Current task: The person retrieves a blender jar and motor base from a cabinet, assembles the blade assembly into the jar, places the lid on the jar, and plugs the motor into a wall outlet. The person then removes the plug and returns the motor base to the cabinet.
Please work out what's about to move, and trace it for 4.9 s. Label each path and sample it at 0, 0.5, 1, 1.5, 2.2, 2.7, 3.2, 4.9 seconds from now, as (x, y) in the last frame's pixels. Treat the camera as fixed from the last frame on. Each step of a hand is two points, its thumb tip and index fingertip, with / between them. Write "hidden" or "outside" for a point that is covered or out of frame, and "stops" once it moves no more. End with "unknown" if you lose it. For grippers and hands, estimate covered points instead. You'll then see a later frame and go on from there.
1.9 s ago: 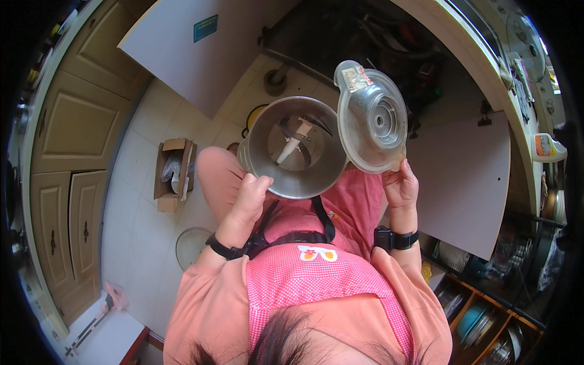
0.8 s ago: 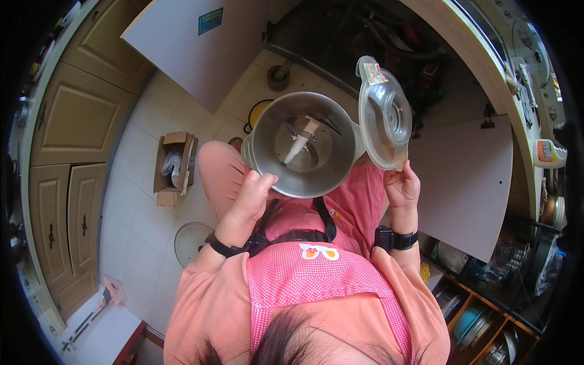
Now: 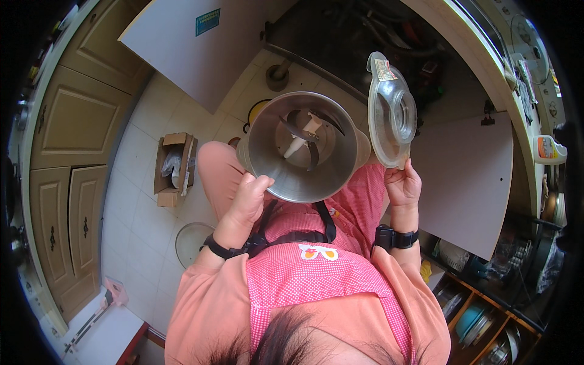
stainless steel blender jar: (303, 146) (299, 143) (281, 133) (288, 137) (263, 143) (283, 147) (302, 155) (311, 158)
blade assembly with white shaft: (304, 136) (299, 138) (282, 136) (285, 135) (265, 142) (281, 143) (290, 150) (313, 163)
clear plastic lid: (392, 112) (392, 114) (383, 122) (378, 130) (319, 147) (333, 152) hidden hidden
left hand: (270, 179)/(273, 162) (272, 177)/(278, 165) (267, 162)/(274, 155) (271, 161)/(274, 155) (249, 173)/(252, 165) (262, 180)/(266, 168) (276, 189)/(283, 174) (285, 187)/(280, 164)
right hand: (410, 159)/(405, 151) (411, 160)/(406, 153) (408, 164)/(404, 158) (410, 157)/(401, 154) (344, 152)/(339, 154) (348, 150)/(346, 152) (350, 144)/(352, 140) (338, 146)/(342, 145)

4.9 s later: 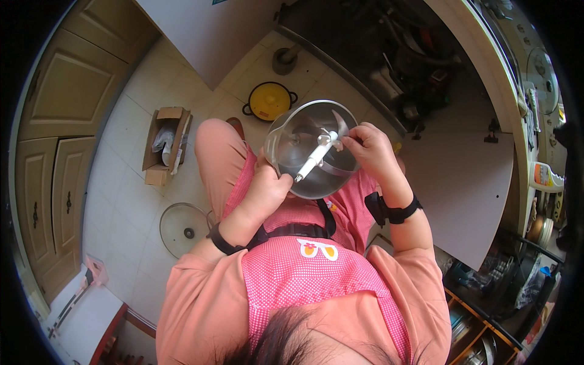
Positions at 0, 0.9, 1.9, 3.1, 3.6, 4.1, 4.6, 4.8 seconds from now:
stainless steel blender jar: (316, 149) (313, 160) (316, 153) (315, 145) (303, 134) (286, 96) (278, 79) (280, 80)
blade assembly with white shaft: (318, 154) (310, 169) (316, 152) (304, 143) (301, 136) (291, 102) (282, 82) (284, 81)
clear plastic lid: hidden hidden hidden hidden (334, 136) (334, 136) (334, 136) (322, 134)
left hand: (286, 175)/(282, 150) (286, 182)/(283, 153) (288, 178)/(270, 146) (285, 168)/(287, 151) (278, 159)/(283, 148) (267, 117)/(271, 114) (262, 96)/(265, 94) (263, 98)/(267, 97)
right hand: (347, 140)/(350, 139) (332, 165)/(343, 154) (332, 166)/(341, 166) (369, 148)/(368, 148) (381, 138)/(376, 139) (416, 133)/(412, 129) (348, 140)/(350, 142) (337, 146)/(340, 146)

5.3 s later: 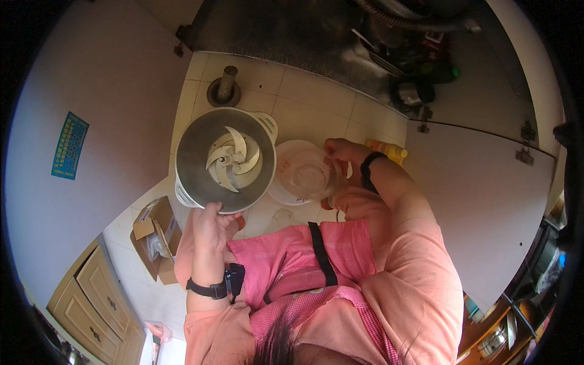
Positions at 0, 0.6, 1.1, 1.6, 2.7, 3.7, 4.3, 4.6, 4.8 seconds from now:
stainless steel blender jar: (225, 161) (231, 160) (233, 165) (236, 167) (239, 153) (236, 144) (236, 148) (233, 153) (232, 159)
steel and black motor base with cord: (412, 94) (412, 94) (412, 94) (407, 94) (489, 157) hidden (522, 268) (428, 151) (360, 121)
left hand: (217, 202)/(221, 190) (220, 202)/(224, 191) (221, 207)/(220, 193) (222, 208)/(217, 195) (227, 192)/(231, 174) (230, 177)/(235, 162) (227, 181)/(234, 167) (224, 192)/(229, 176) (222, 205)/(224, 191)
right hand: (325, 161)/(325, 154) (319, 152)/(318, 147) (412, 109)/(421, 104) (410, 95)/(431, 92) (497, 157)/(506, 152) unknown

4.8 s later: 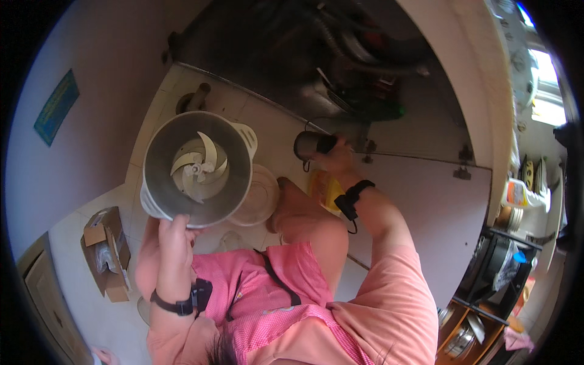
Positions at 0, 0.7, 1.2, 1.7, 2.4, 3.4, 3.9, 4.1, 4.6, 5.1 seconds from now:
stainless steel blender jar: (198, 170) (199, 183) (196, 189) (193, 195) (197, 187) (173, 198) (91, 302) (68, 300) (46, 278) hidden
blade assembly with white shaft: (198, 168) (200, 178) (196, 184) (196, 189) (198, 182) (179, 198) (97, 301) (71, 297) (57, 312) hidden
steel and black motor base with cord: (316, 146) (279, 148) (280, 142) (280, 142) (276, 149) (404, 222) (381, 306) (339, 330) (306, 261) hidden
left hand: (184, 214)/(185, 201) (186, 227)/(180, 213) (184, 228)/(176, 216) (181, 230)/(169, 225) (183, 233)/(178, 219) (163, 252)/(171, 235) (121, 341)/(115, 325) (99, 333)/(89, 317) (55, 297)/(54, 284) unknown
right hand: (313, 156)/(340, 134) (278, 170)/(289, 147) (370, 111)/(378, 111) (383, 120)/(383, 120) (278, 171)/(293, 146) (393, 213)/(418, 193) (383, 280)/(395, 248) (349, 300)/(358, 260) (324, 281)/(330, 225) outside/(327, 325)

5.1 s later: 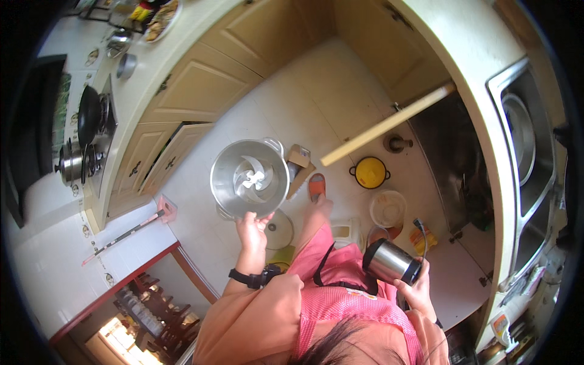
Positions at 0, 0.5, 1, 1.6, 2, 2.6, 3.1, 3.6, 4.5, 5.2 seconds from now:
stainless steel blender jar: (250, 179) (186, 177) (174, 197) (201, 144) (270, 37) outside outside outside stops
blade assembly with white shaft: (253, 178) (186, 176) (180, 196) (212, 147) (285, 44) outside outside outside stops
steel and black motor base with cord: (392, 263) (277, 186) (300, 137) (371, 186) (381, 174) (426, 186) (470, 161) hidden hidden outside
left hand: (254, 210)/(253, 201) (197, 211)/(199, 204) (189, 228)/(190, 215) (206, 194)/(214, 178) (236, 112)/(254, 101) outside outside outside outside outside
right hand: (395, 282)/(416, 259) (294, 199)/(333, 174) (304, 142)/(335, 140) (371, 189)/(393, 188) (384, 182)/(401, 179) (417, 222)/(429, 223) (476, 232)/(467, 230) unknown

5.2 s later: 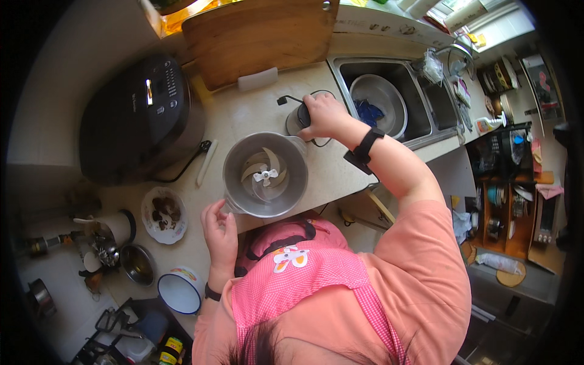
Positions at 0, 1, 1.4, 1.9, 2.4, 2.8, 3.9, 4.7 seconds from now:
clear plastic lid: (380, 199) (380, 199) (380, 199) (380, 199) (380, 199) (375, 201) (429, 245) (348, 178)
left hand: (231, 216)/(223, 202) (346, 247)/(353, 236) (389, 236)/(397, 232) (388, 219)/(393, 213) (373, 216)/(373, 210) (369, 221)/(373, 213) (386, 218)/(390, 208) (342, 238)/(341, 210)
right hand: (303, 130)/(311, 105) (377, 246)/(372, 244) (396, 264)/(393, 263) (387, 244)/(385, 244) (362, 216)/(361, 216) (360, 207)/(356, 209) (416, 269)/(416, 269) (372, 234)/(371, 227)

